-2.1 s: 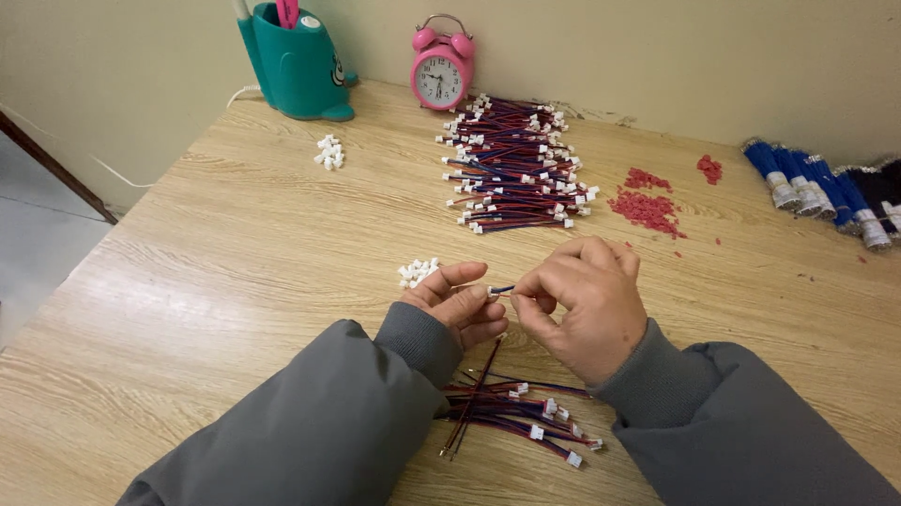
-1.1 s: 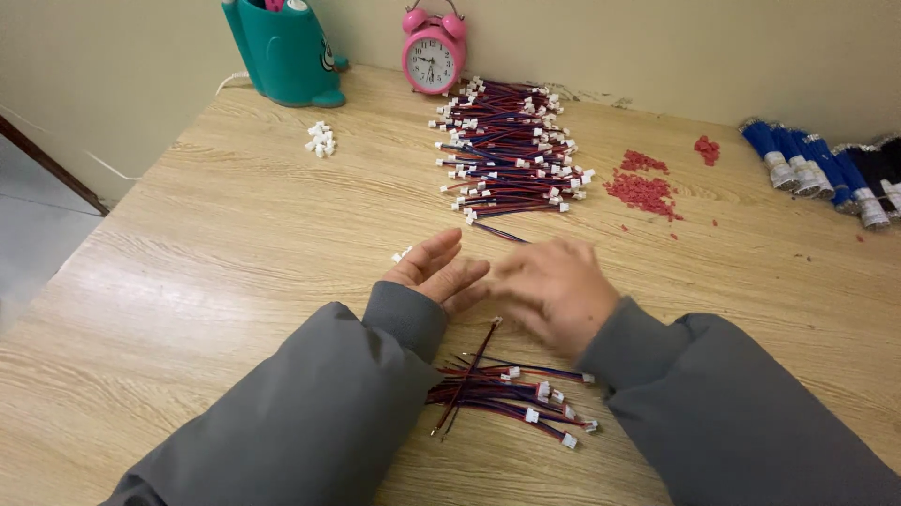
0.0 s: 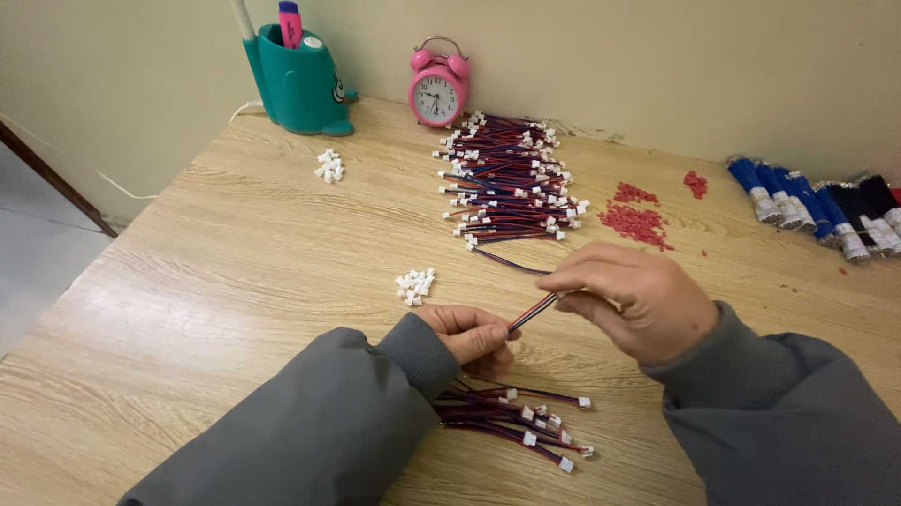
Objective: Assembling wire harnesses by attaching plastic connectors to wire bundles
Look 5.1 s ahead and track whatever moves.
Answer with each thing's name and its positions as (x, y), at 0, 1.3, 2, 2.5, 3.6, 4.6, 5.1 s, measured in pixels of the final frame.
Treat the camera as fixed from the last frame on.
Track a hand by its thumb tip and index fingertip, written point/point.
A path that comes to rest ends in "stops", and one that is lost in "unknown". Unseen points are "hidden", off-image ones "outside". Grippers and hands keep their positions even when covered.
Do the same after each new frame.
red and blue wire pair with white connectors: (536, 309) (518, 291) (521, 314) (520, 304) (525, 298) (530, 315) (527, 317)
left hand: (510, 333)/(513, 334) (465, 302)/(469, 301) (487, 311)/(487, 307) (480, 302)/(481, 302) (484, 300)/(482, 300) (417, 307)/(419, 296) (439, 303)/(437, 298)
right hand: (555, 296)/(541, 287) (533, 300)/(534, 262) (502, 310)/(501, 315) (515, 303)/(515, 307) (515, 295)/(513, 280) (511, 307)/(511, 316) (509, 314)/(508, 318)

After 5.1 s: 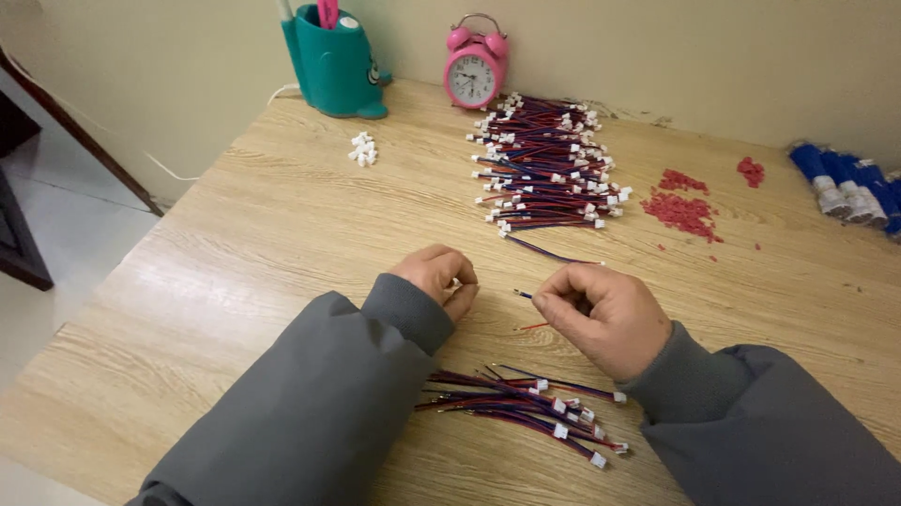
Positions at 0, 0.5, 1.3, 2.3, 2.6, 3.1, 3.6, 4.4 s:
small white plastic connector: (456, 284) (512, 300) (515, 300) (509, 300) (512, 303) (514, 305) stops
left hand: (470, 289)/(469, 284) (508, 296)/(510, 296) (508, 293)/(518, 294) (503, 288)/(518, 294) (504, 289)/(518, 295) (509, 292)/(522, 296) stops

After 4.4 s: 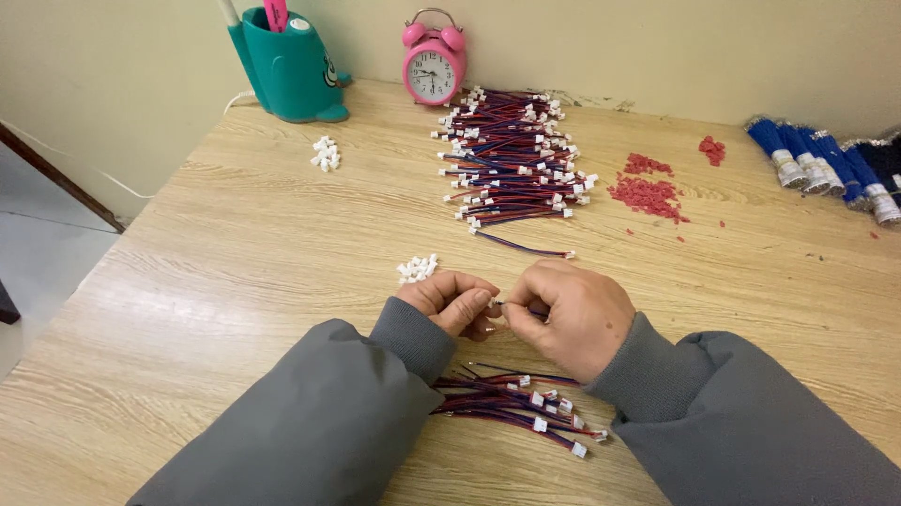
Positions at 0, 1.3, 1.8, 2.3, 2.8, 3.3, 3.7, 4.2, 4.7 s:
red and blue wire pair with white connectors: (535, 311) (532, 305) (535, 308) (532, 299) (521, 284) (522, 285) (523, 286) (525, 289) (523, 295)
small white plastic connector: (493, 302) (493, 297) (495, 297) (494, 290) (477, 281) (476, 284) (478, 284) (482, 287) (486, 290)
left hand: (482, 290)/(487, 290) (487, 296)/(491, 287) (486, 294)/(487, 293) (491, 288)/(493, 292) (475, 276)/(475, 280) (471, 279)/(471, 270) (472, 281)/(474, 269) (477, 283)/(477, 274) (484, 287)/(481, 277)
right hand: (507, 306)/(520, 314) (506, 297)/(508, 304) (504, 301)/(512, 309) (512, 291)/(507, 296) (497, 293)/(495, 291) (496, 292)/(496, 297) (506, 286)/(511, 293) (503, 287)/(510, 297) (496, 290)/(505, 296)

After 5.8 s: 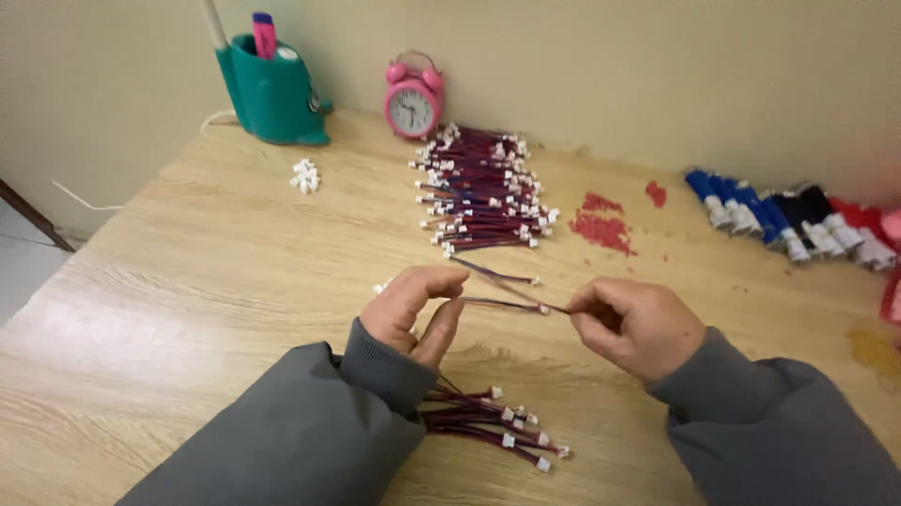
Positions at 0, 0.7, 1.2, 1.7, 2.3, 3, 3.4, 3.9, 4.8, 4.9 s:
red and blue wire pair with white connectors: (532, 297) (482, 308) (501, 292) (501, 315) (501, 313) (503, 311) (508, 312) (503, 313) (503, 323) (502, 324)
left hand: (459, 303)/(466, 274) (480, 320)/(479, 282) (452, 298)/(460, 298) (464, 316)/(469, 318) (470, 311)/(468, 305) (468, 310)/(466, 307) (469, 313)/(463, 308) (465, 311)/(467, 309) (419, 327)/(415, 314) (414, 331)/(414, 318)
right hand: (579, 323)/(571, 312) (509, 308)/(502, 303) (560, 287)/(549, 277) (490, 316)/(487, 306) (495, 306)/(494, 312) (495, 304)/(495, 309) (495, 301)/(489, 289) (485, 311)/(482, 313) (486, 320)/(485, 321) (485, 319)/(485, 321)

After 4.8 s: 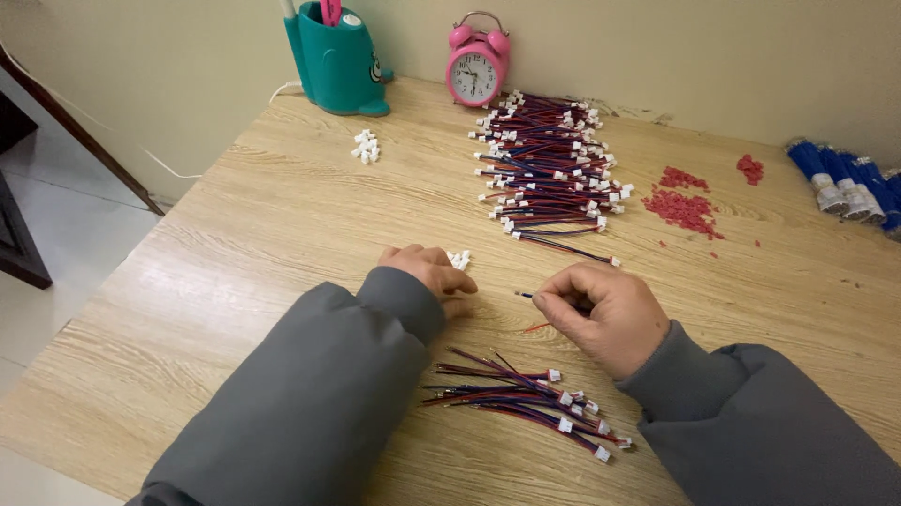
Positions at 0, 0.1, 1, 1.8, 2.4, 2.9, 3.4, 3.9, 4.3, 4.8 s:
left hand: (471, 304)/(468, 290) (466, 307)/(466, 295) (510, 283)/(516, 278) (521, 294)/(518, 291) (520, 296)/(518, 294) (509, 286)/(513, 279) (510, 289)/(516, 282) (509, 290)/(516, 285) (511, 292)/(518, 288) (514, 294)/(521, 291)

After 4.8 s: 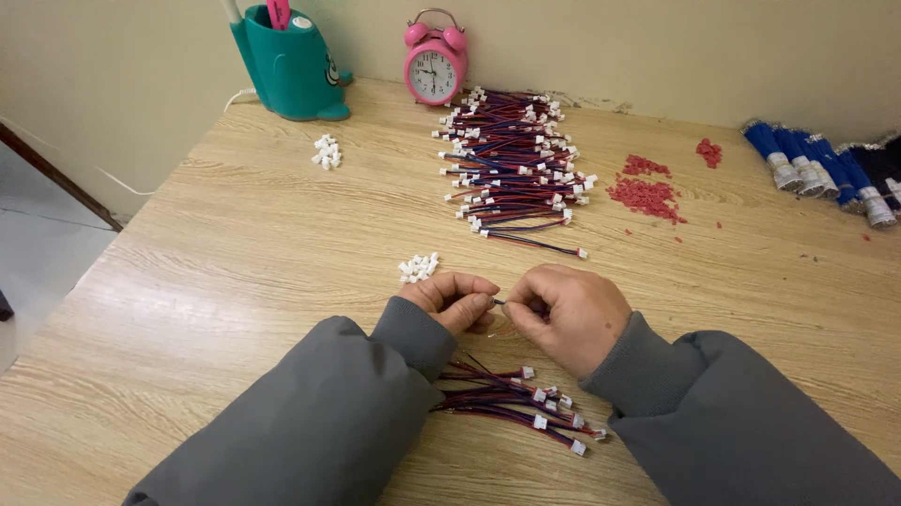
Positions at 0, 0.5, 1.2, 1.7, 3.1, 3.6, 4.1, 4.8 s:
red and blue wire pair with white connectors: (536, 311) (535, 303) (535, 305) (519, 291) (527, 287) (526, 288) (520, 275) (530, 267)
small white plastic connector: (491, 299) (490, 293) (494, 296) (475, 282) (483, 288) (485, 287) (476, 274) hidden
left hand: (483, 294)/(490, 290) (483, 290)/(488, 287) (488, 297)/(492, 296) (470, 280)/(471, 269) (476, 287)/(478, 275) (481, 287)/(482, 277) (471, 275)/(467, 265) (486, 301)/(487, 269)
right hand: (511, 301)/(518, 310) (510, 295)/(509, 298) (508, 300)/(507, 304) (492, 312)/(491, 311) (506, 291)/(512, 297) (501, 292)/(510, 299) (503, 304)/(500, 278) (519, 359)/(523, 350)

